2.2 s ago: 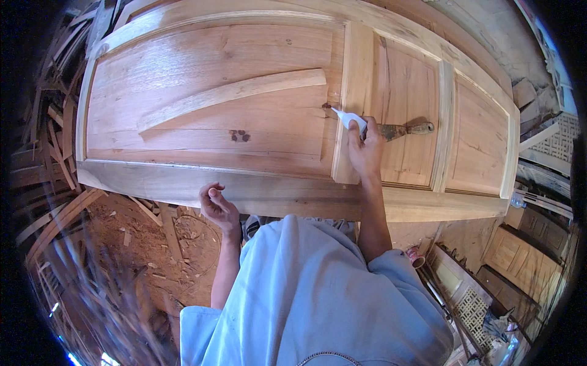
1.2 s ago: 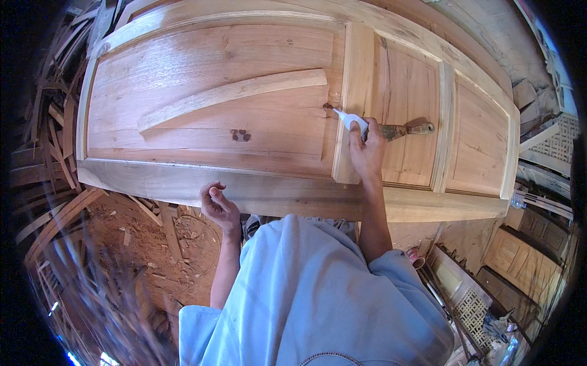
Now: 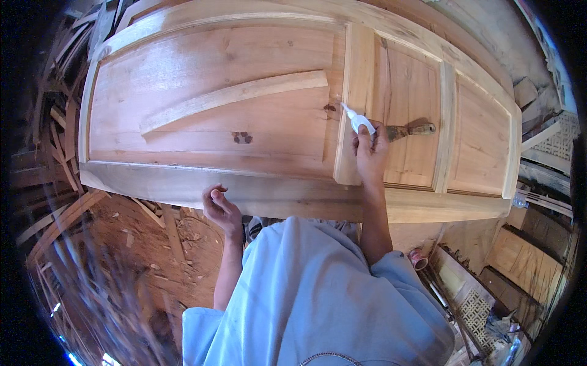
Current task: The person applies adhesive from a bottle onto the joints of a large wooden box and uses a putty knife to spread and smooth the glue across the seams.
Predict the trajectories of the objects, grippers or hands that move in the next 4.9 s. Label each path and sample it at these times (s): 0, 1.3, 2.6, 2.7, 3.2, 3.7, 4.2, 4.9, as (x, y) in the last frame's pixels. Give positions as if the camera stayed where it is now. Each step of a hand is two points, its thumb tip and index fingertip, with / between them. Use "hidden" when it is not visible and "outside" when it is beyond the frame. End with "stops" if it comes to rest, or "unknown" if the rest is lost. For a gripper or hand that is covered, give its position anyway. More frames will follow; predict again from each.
small white glue bottle: (360, 122) (196, 199) (347, 140) (356, 139) (359, 109) (353, 109) (356, 116) (180, 203)
worn putty knife: (408, 131) (403, 130) (402, 151) (402, 151) (402, 151) (402, 151) (402, 151) (402, 143)
left hand: (212, 191)/(219, 188) (194, 193)/(199, 176) (360, 146)/(353, 134) (368, 144)/(358, 131) (292, 219)/(295, 199) (260, 208)/(264, 191) (271, 198)/(273, 181) (170, 200)/(180, 184)
right hand: (360, 126)/(361, 126) (410, 145)/(411, 138) (356, 156)/(351, 146) (360, 150)/(353, 136) (363, 108)/(359, 111) (357, 106)/(355, 112) (365, 117)/(354, 116) (396, 157)/(410, 148)

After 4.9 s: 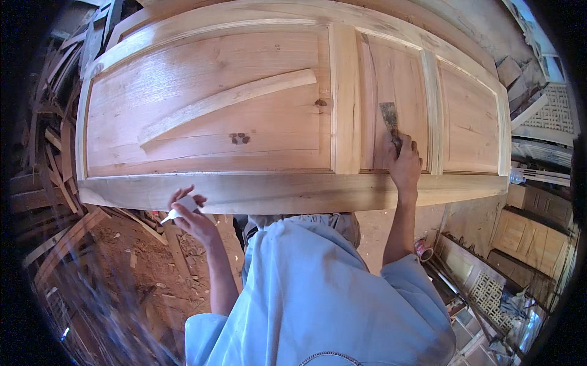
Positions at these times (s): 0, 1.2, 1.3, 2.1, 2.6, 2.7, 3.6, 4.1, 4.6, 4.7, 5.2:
small white glue bottle: (182, 208) (171, 195) (170, 195) (172, 195) (172, 196) (172, 196) (292, 162) (353, 118) (340, 110) stops
worn putty knife: (393, 131) (299, 99) (299, 100) (294, 99) (298, 95) (299, 94) (403, 129) stops
left hand: (172, 205)/(182, 190) (167, 186)/(169, 177) (167, 186)/(169, 177) (169, 186)/(170, 177) (168, 188)/(170, 177) (169, 187)/(170, 177) (301, 159)/(302, 142) (316, 182)/(310, 162) (241, 190)/(238, 184) stops
right hand: (390, 145)/(402, 135) (308, 97)/(291, 94) (308, 97)/(291, 94) (306, 97)/(296, 91) (305, 94)/(295, 90) (306, 93)/(296, 90) (350, 147)/(347, 137) (351, 122)/(351, 120) (337, 114)/(343, 111) stops

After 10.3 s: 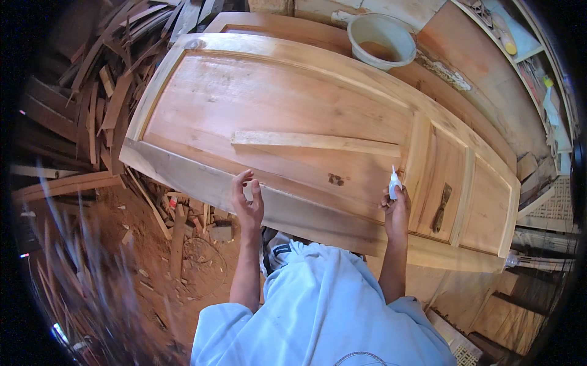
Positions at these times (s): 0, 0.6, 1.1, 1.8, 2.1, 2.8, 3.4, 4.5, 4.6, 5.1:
small white glue bottle: (394, 185) (339, 182) (306, 175) (304, 174) (305, 174) (307, 176) (310, 177) stops
left hand: (254, 180)/(250, 172) (251, 195)/(246, 191) stops
right hand: (398, 186)/(393, 185) (338, 185)/(336, 185) (303, 177)/(308, 174) (302, 176)/(308, 174) (303, 176)/(309, 174) (305, 177)/(311, 176) (307, 180)/(313, 179) stops

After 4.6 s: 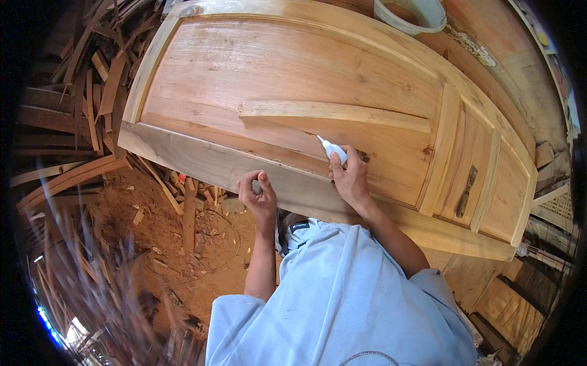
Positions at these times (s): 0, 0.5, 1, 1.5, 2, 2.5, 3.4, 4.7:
small white glue bottle: (335, 152) (333, 151) (335, 153) (337, 153) (337, 153) (340, 154) (344, 156) (346, 156)
right hand: (333, 154)/(337, 152) (332, 153)/(336, 153) (332, 154)/(336, 153) (334, 155)/(338, 155) (334, 155)/(338, 155) (338, 157)/(342, 157) (341, 158)/(344, 159) (344, 159)/(347, 160)

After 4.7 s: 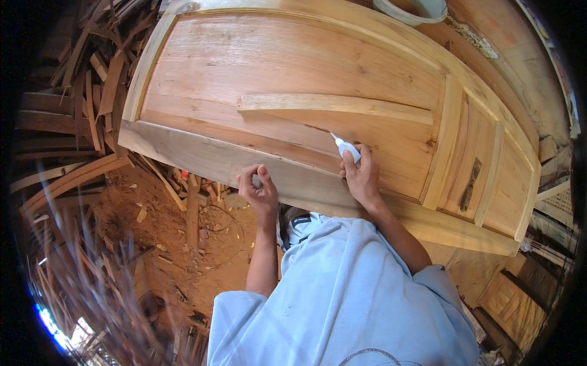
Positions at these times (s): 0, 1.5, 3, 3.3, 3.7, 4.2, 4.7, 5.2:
small white glue bottle: (348, 149) (354, 153) (358, 154) (359, 154) (361, 155) (364, 157) stops
right hand: (345, 151)/(348, 153) (351, 154)/(353, 155) (354, 156)/(357, 157) (356, 157)/(358, 158) (359, 157)/(360, 158) (361, 159)/(364, 160) stops

